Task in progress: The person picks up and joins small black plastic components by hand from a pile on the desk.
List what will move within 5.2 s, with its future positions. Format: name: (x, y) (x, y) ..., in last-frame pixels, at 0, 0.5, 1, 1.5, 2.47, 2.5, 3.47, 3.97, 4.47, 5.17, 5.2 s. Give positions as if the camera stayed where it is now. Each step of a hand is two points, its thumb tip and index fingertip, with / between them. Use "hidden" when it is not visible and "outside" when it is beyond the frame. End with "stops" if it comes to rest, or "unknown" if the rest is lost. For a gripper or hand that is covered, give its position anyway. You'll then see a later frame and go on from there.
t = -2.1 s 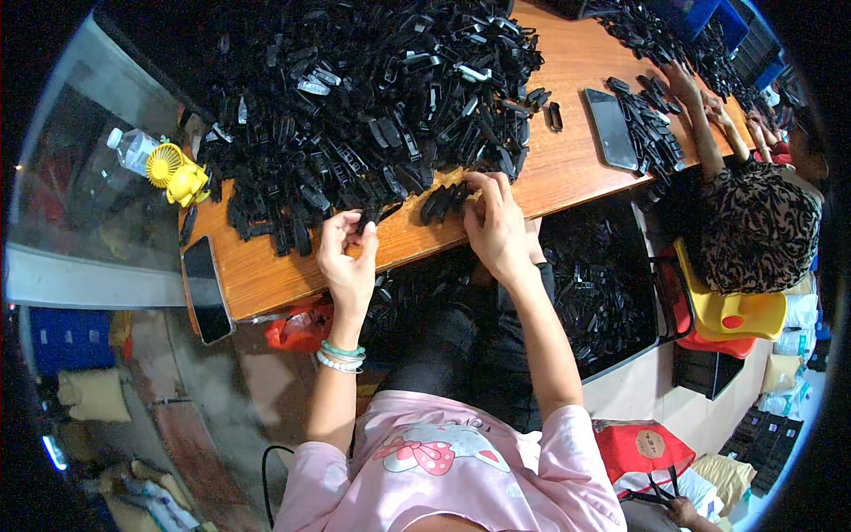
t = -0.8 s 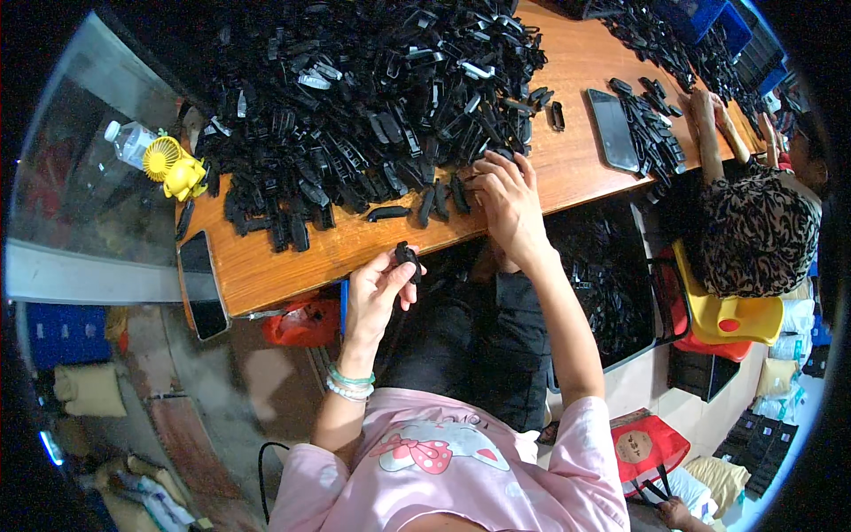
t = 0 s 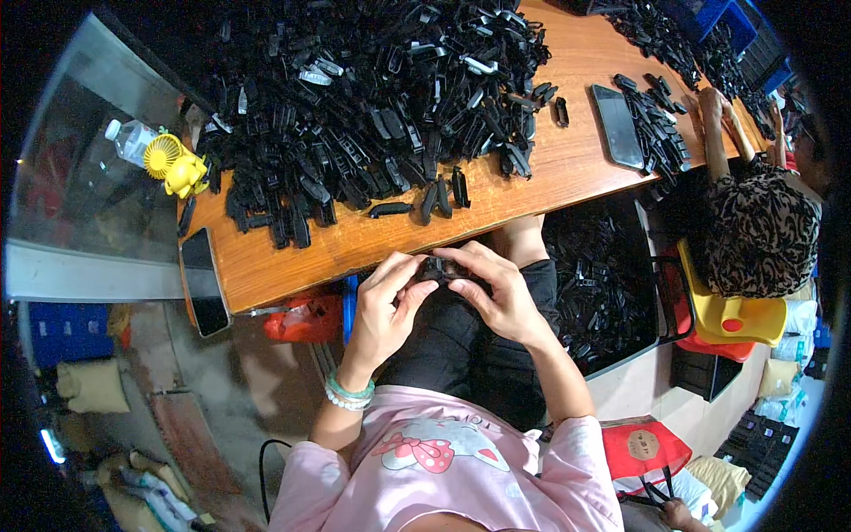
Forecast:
black plastic clip cover: hidden hidden hidden (395, 176) (396, 181) (396, 182) (403, 284) (419, 271) (423, 284) stops
black plastic clip frame: (390, 209) (390, 209) (390, 209) (390, 209) (386, 232) (387, 234) (419, 287) (427, 276) (435, 288) stops
left hand: (431, 279)/(425, 255) (426, 288)/(417, 265) (425, 291)/(418, 270) (420, 277)/(424, 253) (393, 170)/(390, 164) (386, 176)/(380, 171) (404, 294)/(397, 273) (422, 280)/(418, 277) (410, 288)/(416, 267) stops
right hand: (450, 282)/(440, 245) (448, 292)/(437, 255) (451, 295)/(436, 258) (439, 281)/(440, 244) (387, 233)/(401, 220) (386, 235)/(402, 220) (419, 294)/(414, 266) (426, 289)/(428, 255) (427, 303)/(427, 273) stops

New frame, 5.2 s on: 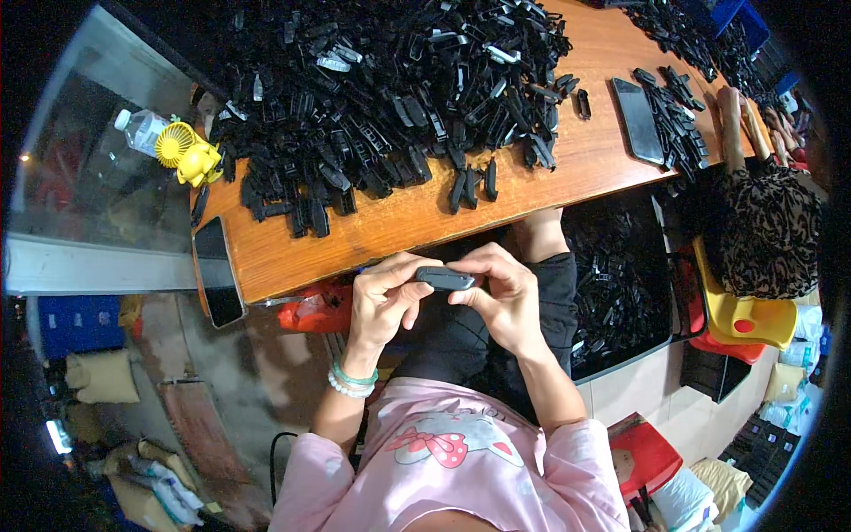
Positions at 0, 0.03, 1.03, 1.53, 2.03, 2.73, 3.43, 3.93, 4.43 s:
black plastic clip cover: hidden hidden (360, 205) (432, 266) (433, 277) (448, 278) hidden hidden hidden
black plastic clip frame: (491, 178) (491, 178) (511, 191) (460, 263) (445, 283) (461, 281) hidden hidden hidden
black plastic clip cover: hidden hidden hidden (347, 193) (347, 193) (347, 193) (360, 201) (443, 238) (452, 236)
black plastic clip frame: hidden hidden hidden hidden hidden (470, 186) (479, 184) (487, 181) (487, 181)
black plastic clip frame: hidden hidden hidden hidden hidden hidden hidden (506, 171) (523, 192)
left hand: (430, 278)/(436, 259) (431, 278)/(437, 259) (372, 225)/(373, 207) (437, 277)/(433, 252) (433, 286)/(425, 262) (435, 282)/(443, 260) (376, 213)/(371, 195) (451, 250)/(445, 218) (457, 244)/(461, 223)
right hand: (445, 290)/(449, 265) (446, 289)/(450, 265) (503, 191)/(510, 170) (464, 270)/(446, 235) (448, 293)/(441, 255) (453, 290)/(462, 267) (488, 194)/(489, 162) (512, 182)/(513, 152) (530, 199)/(533, 170)

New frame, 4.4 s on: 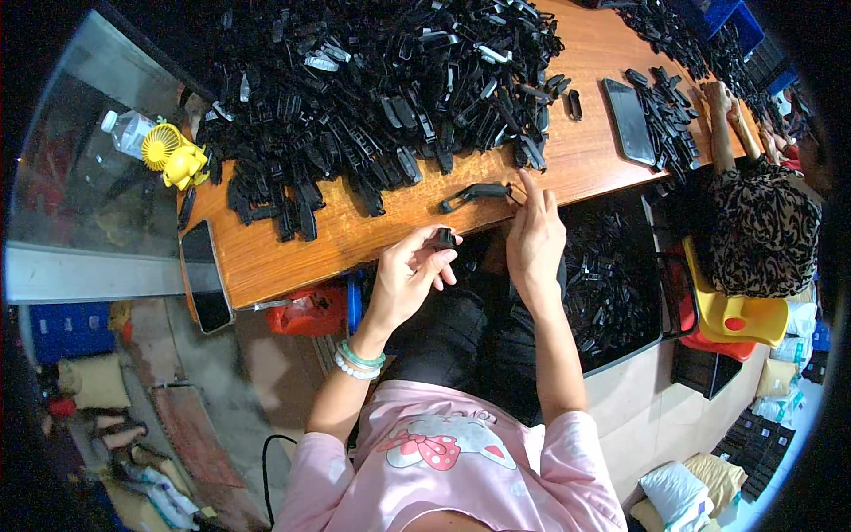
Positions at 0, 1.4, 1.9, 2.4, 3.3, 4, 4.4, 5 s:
black plastic clip cover: (443, 239) (468, 257) (457, 268) (448, 273) hidden hidden hidden hidden
black plastic clip frame: (487, 190) (490, 262) (474, 274) (464, 278) hidden hidden hidden hidden
black plastic clip cover: hidden (368, 196) (368, 196) (368, 196) (356, 214) (423, 280) (424, 282) (443, 286)
black plastic clip frame: (456, 201) (456, 201) (456, 201) (456, 201) (466, 204) (446, 285) (443, 288) (461, 292)
black plastic clip frame: (515, 194) (486, 166) stops
left hand: (447, 247)/(451, 226) (466, 265)/(460, 241) (459, 271)/(450, 253) (438, 272)/(442, 249) (360, 207)/(346, 210) (420, 288)/(409, 263) (423, 287)/(414, 262) (429, 287)/(440, 266)
right hand: (521, 201)/(525, 172) (488, 268)/(482, 235) (477, 282)/(473, 250) (447, 282)/(456, 253) (459, 205)/(476, 201) (439, 293)/(433, 255) (442, 297)/(434, 262) (439, 297)/(451, 274)

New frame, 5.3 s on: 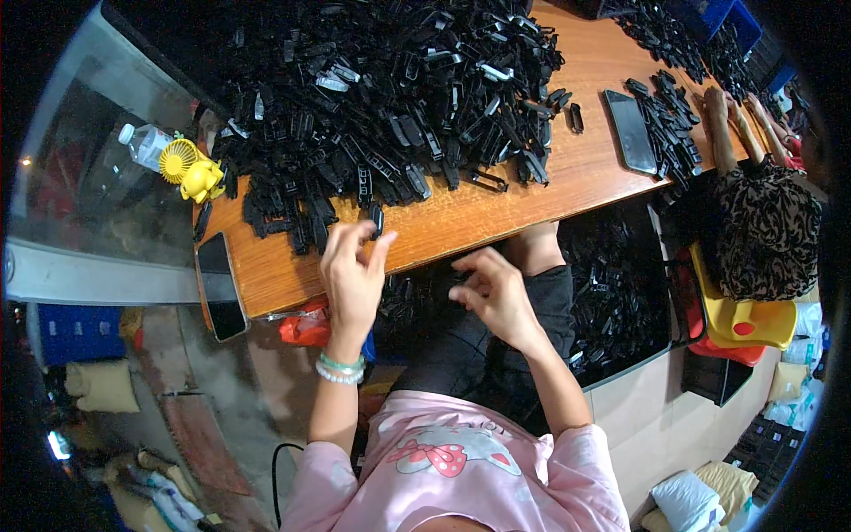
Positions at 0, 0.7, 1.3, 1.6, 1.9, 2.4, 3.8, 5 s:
black plastic clip cover: (376, 219) (433, 274) (432, 284) (429, 278) (440, 280) hidden hidden hidden
black plastic clip frame: (488, 181) (478, 262) (448, 286) (450, 283) (453, 283) hidden hidden hidden
black plastic clip cover: hidden hidden hidden hidden hidden hidden (425, 256) (456, 282)
black plastic clip frame: hidden hidden hidden hidden hidden hidden (460, 254) (471, 286)
left hand: (394, 231)/(384, 228) (431, 286)/(427, 261) (437, 292)/(427, 269) (441, 280)/(432, 260) (427, 283)/(432, 263) (413, 248)/(402, 239) (425, 263)/(421, 238) (443, 279)/(448, 264)
right hand: (457, 283)/(461, 265) (469, 271)/(473, 231) (453, 299)/(444, 260) (442, 295)/(449, 247) (437, 287)/(442, 268) (445, 302)/(450, 283) (455, 259)/(446, 231) (464, 290)/(462, 276)

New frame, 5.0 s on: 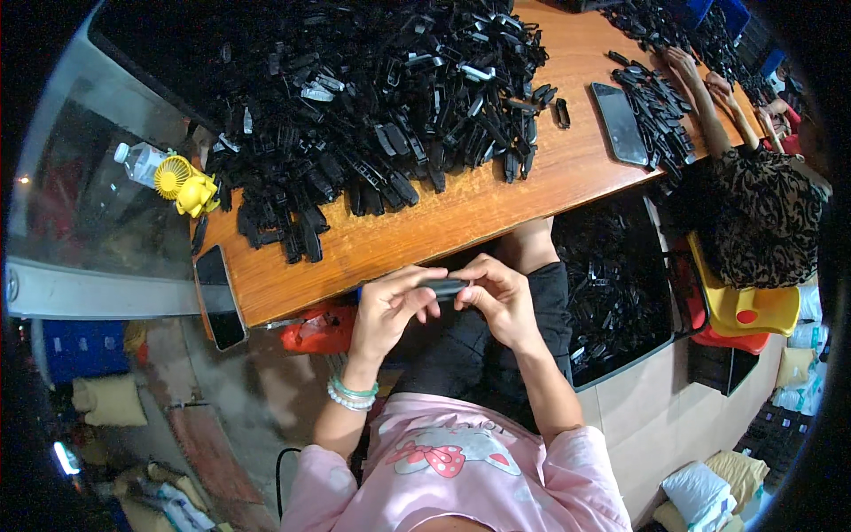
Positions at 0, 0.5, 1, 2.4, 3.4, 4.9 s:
black plastic clip cover: hidden (352, 189) (425, 267) (444, 285) hidden hidden
black plastic clip frame: hidden (516, 161) (466, 237) (459, 288) hidden hidden
black plastic clip cover: hidden hidden (423, 189) (423, 189) (436, 186) (437, 266)
black plastic clip frame: hidden hidden hidden hidden (472, 144) (452, 266)
left hand: (428, 283)/(433, 269) (365, 191)/(361, 186) (431, 278)/(425, 255) (439, 291)/(438, 263) (428, 207)/(434, 188) (446, 272)/(438, 251)
right hand: (451, 293)/(448, 280) (518, 154)/(518, 143) (492, 237)/(468, 213) (446, 301)/(450, 262) (473, 148)/(466, 138) (461, 286)/(454, 243)

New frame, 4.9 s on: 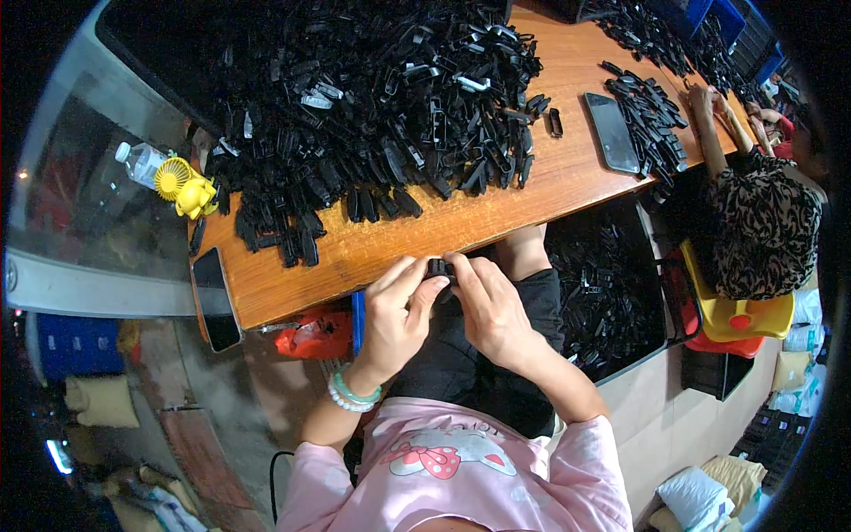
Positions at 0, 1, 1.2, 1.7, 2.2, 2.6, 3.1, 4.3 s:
black plastic clip cover: (407, 202) (409, 200) (417, 197) (431, 242) (446, 254) (445, 268) (469, 267) hidden
black plastic clip frame: hidden (471, 178) (480, 171) (461, 236) (464, 259) (461, 272) (480, 271) hidden
left hand: (443, 275)/(436, 254) (409, 213)/(417, 194) (411, 210)/(417, 192) (437, 258)/(436, 236) (448, 266)/(439, 244) (446, 276)/(439, 253) (460, 265)/(461, 244) (486, 171)/(473, 176)
right hand: (457, 290)/(452, 247) (482, 186)/(472, 168) (483, 183)/(474, 169) (461, 244)/(468, 194) (466, 271)/(460, 230) (472, 283)/(458, 245) (470, 276)/(473, 248) (499, 230)/(498, 224)

